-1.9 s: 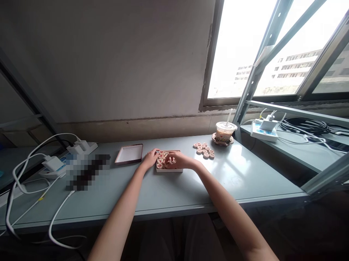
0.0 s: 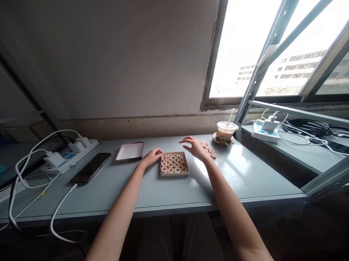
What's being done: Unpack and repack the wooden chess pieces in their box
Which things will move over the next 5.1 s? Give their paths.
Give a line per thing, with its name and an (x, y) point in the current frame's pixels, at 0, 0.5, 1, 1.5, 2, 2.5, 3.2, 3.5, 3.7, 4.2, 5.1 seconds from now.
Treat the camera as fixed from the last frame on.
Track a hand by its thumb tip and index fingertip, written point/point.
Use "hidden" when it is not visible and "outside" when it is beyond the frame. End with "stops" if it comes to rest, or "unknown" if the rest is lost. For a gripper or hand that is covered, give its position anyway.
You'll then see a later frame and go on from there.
round wooden chess piece: hidden hidden (165, 164) (170, 154) hidden hidden hidden hidden hidden hidden hidden
right hand: (183, 147)/(179, 145) (167, 158)/(166, 156) (182, 152)/(178, 149) (171, 157)/(169, 156) (182, 155)/(178, 153) (168, 171)/(161, 169) (192, 153)/(187, 152) (172, 156)/(171, 154) (174, 155)/(174, 153) (175, 154)/(174, 153) (174, 151)/(174, 150)

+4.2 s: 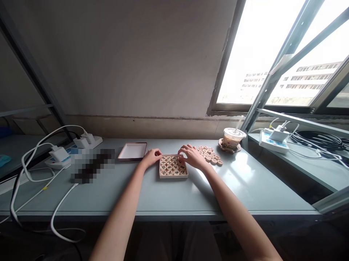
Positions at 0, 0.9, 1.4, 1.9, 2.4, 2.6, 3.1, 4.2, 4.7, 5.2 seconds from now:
round wooden chess piece: hidden hidden hidden hidden hidden hidden hidden (180, 169) (181, 167) (193, 158)
right hand: (179, 157)/(178, 156) (179, 154)/(179, 154) (185, 154)/(184, 153) (186, 156)/(180, 151) unknown

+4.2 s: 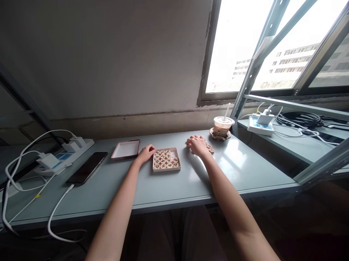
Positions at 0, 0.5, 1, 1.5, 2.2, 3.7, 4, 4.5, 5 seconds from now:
round wooden chess piece: (174, 161) (175, 159) (186, 149) hidden hidden hidden hidden hidden hidden
round wooden chess piece: (176, 165) (176, 165) (176, 165) (176, 165) (176, 156) hidden hidden hidden hidden
round wooden chess piece: hidden hidden (168, 152) (168, 152) (168, 152) (174, 150) (184, 145) hidden hidden
round wooden chess piece: hidden hidden hidden hidden hidden hidden (171, 160) (171, 160) (175, 151)
right hand: (188, 145)/(187, 146) (175, 163)/(173, 160) (186, 149)/(185, 147) (183, 147)/(183, 149) (177, 158)/(176, 156) (172, 150)/(173, 147) (183, 145)/(182, 143) (178, 149)/(175, 147) (173, 152)/(174, 149)

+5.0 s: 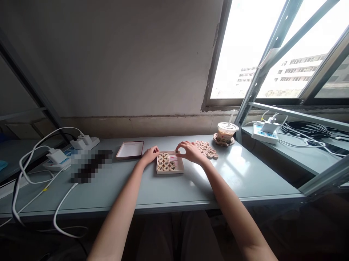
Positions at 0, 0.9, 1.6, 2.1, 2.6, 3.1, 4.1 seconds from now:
round wooden chess piece: (173, 167) (173, 167) (173, 167) (176, 161) (193, 157) hidden hidden
round wooden chess piece: (166, 155) (166, 155) (166, 155) (166, 155) (166, 155) (166, 155) (182, 150)
right hand: (176, 154)/(177, 152) (174, 164)/(175, 161) (179, 160)/(176, 157) (177, 166)/(173, 164) (192, 158)/(189, 157) (170, 158)/(166, 153) (182, 149)/(181, 150)

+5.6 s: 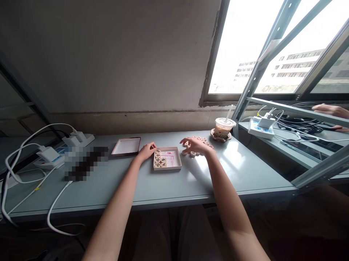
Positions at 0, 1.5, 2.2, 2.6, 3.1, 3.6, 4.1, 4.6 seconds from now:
round wooden chess piece: (163, 160) (163, 160) (168, 154) (185, 151) hidden hidden hidden hidden
round wooden chess piece: (163, 165) (163, 165) (163, 165) (163, 165) (163, 165) (174, 153) (188, 149) hidden
right hand: (183, 152)/(181, 146) (184, 148)/(182, 149) (169, 158)/(168, 154) (184, 153)/(183, 150) (172, 160)/(168, 158) (173, 158)/(173, 155) (190, 152)/(188, 152) (164, 159)/(160, 153)

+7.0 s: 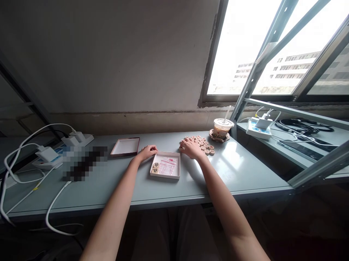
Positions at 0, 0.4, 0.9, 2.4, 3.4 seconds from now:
shallow cardboard chess box: (165, 165) (165, 165) (165, 165) (163, 158) (162, 155)
folded red-lined chessboard sheet: (167, 165) (167, 165) (167, 165) (167, 165) (199, 166)
round wooden chess piece: (156, 165) (156, 165) (177, 147) hidden hidden
right hand: (181, 147)/(181, 146) (162, 165)/(157, 160) (175, 150)/(176, 148) (176, 153)/(172, 150) (190, 167)/(184, 157)

